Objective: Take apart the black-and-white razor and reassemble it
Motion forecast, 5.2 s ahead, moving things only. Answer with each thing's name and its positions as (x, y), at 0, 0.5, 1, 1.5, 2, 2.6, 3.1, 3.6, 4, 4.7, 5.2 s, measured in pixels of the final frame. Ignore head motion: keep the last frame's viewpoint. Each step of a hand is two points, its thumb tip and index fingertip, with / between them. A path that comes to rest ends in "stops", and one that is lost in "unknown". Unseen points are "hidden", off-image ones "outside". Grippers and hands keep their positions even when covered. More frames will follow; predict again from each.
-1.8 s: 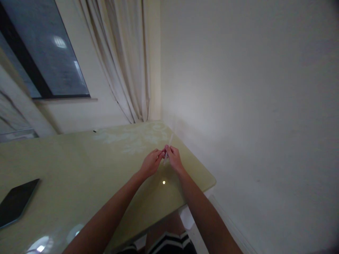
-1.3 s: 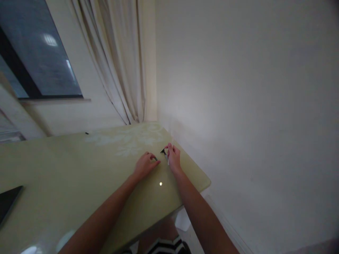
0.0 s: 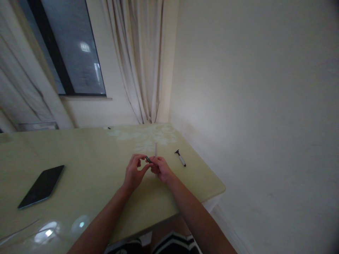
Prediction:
white toothbrush with dark bristles: (156, 155) (157, 155) (155, 156) (156, 155) (150, 158) (150, 158) stops
razor blade cartridge: (149, 160) (150, 161) (151, 165) (144, 155) (141, 154) stops
left hand: (150, 163)/(146, 158) (150, 162)/(149, 163) (152, 166)/(151, 158) (146, 159)/(145, 152) (143, 157)/(141, 150) (143, 158)/(142, 152) stops
right hand: (150, 158)/(147, 162) (150, 159)/(153, 163) (149, 160)/(149, 163) (155, 152)/(149, 161) (150, 157)/(146, 155) (150, 157)/(146, 156) (150, 158)/(147, 157) (153, 156)/(149, 158) stops

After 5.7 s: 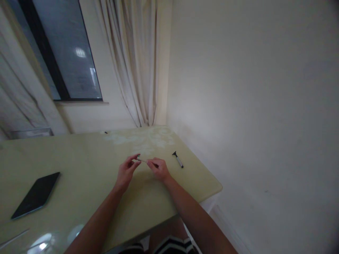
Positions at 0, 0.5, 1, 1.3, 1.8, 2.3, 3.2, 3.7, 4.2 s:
white toothbrush with dark bristles: (148, 163) (148, 162) (151, 161) (150, 161) (150, 161) (150, 162) (158, 153) (185, 154) (185, 159)
razor blade cartridge: (138, 158) (139, 158) (139, 158) (139, 157) (138, 157) (138, 157) (139, 158) (162, 167) (167, 160)
left hand: (141, 160)/(139, 154) (141, 160)/(139, 154) (141, 161)/(140, 155) (141, 160)/(139, 154) (141, 160)/(139, 155) (141, 161)/(140, 155) (141, 161)/(139, 156) (163, 170)/(163, 164) (169, 163)/(166, 158)
right hand: (148, 161)/(146, 164) (148, 161)/(146, 164) (150, 160)/(147, 163) (149, 161)/(147, 164) (149, 161)/(148, 163) (149, 160)/(148, 163) (158, 152)/(155, 154) (185, 154)/(184, 157) (184, 156)/(184, 156)

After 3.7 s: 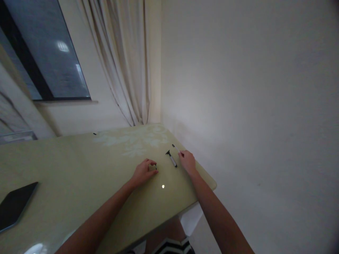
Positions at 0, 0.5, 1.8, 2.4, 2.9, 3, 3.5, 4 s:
black-and-white razor handle: (172, 159) (172, 159) (169, 158) (128, 168) stops
white toothbrush with dark bristles: (179, 153) (180, 157) (180, 158) (180, 158) (174, 157) (167, 158) (136, 168) (134, 164)
razor blade cartridge: (155, 167) (161, 160) (114, 169) (115, 172) stops
left hand: (157, 171)/(157, 165) (163, 163)/(160, 157) (118, 168)/(117, 166) (119, 174)/(119, 170) (120, 173)/(119, 170) (119, 173)/(119, 170) (117, 170)/(116, 170) (132, 172)/(125, 181)
right hand: (180, 152)/(178, 155) (179, 155)/(178, 154) (170, 160)/(169, 159) (127, 167)/(130, 163) (177, 157)/(176, 153) (171, 158)/(168, 155) (139, 162)/(141, 161) (141, 161)/(142, 164)

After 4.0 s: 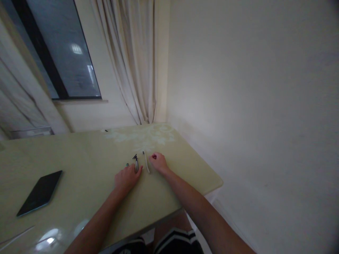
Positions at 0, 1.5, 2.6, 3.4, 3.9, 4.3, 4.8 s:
black-and-white razor handle: (137, 164) (148, 166) (174, 150) (152, 158) stops
razor blade cartridge: (128, 165) (128, 165) (128, 165) (142, 159) stops
dark razor blade cartridge: hidden (139, 160) hidden (170, 155) stops
left hand: (141, 166)/(135, 175) (138, 163)/(140, 159) (160, 158)/(159, 152) (143, 163)/(141, 156) (144, 161)/(143, 155) (145, 160)/(145, 161) (144, 162)/(144, 165)
right hand: (150, 158)/(150, 160) (143, 160)/(144, 168) (179, 144)/(173, 150) (145, 157)/(144, 161) (145, 158)/(145, 161) (146, 158)/(146, 161) (143, 159)/(143, 161)

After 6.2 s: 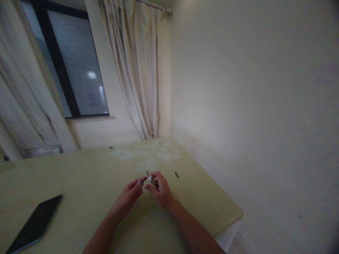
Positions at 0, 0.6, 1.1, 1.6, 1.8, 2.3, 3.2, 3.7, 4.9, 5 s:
left hand: (142, 182)/(146, 178) (143, 182)/(145, 174) (143, 181)/(145, 174) (145, 179)/(145, 173) (144, 184)/(145, 176) (146, 185)/(147, 176) (147, 186)/(148, 177) stops
right hand: (146, 184)/(148, 179) (148, 181)/(144, 182) (146, 181)/(142, 181) (147, 178)/(143, 179) (146, 182)/(142, 182) (149, 182)/(145, 183) (147, 185)/(147, 189) (147, 184)/(146, 189) (150, 182)/(148, 190) (150, 184)/(150, 193)

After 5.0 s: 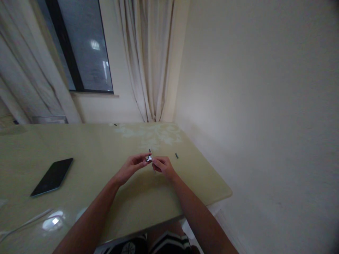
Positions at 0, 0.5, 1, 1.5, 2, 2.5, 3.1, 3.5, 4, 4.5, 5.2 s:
left hand: (149, 162)/(152, 154) (146, 159)/(149, 154) (150, 163)/(151, 157) (148, 162)/(150, 154) (149, 158)/(151, 156) (148, 157)/(149, 157) (148, 158)/(150, 151) (145, 155)/(147, 151) (147, 157)/(146, 157) (148, 158)/(148, 152) (147, 161)/(149, 153)
right hand: (153, 159)/(151, 167) (151, 162)/(148, 164) (150, 161)/(150, 165) (149, 162)/(149, 165) (149, 162)/(147, 163) (149, 162)/(147, 161) (150, 159)/(148, 163) (151, 157)/(151, 161) (153, 155)/(148, 161) (151, 157)/(151, 158) (152, 158)/(150, 164)

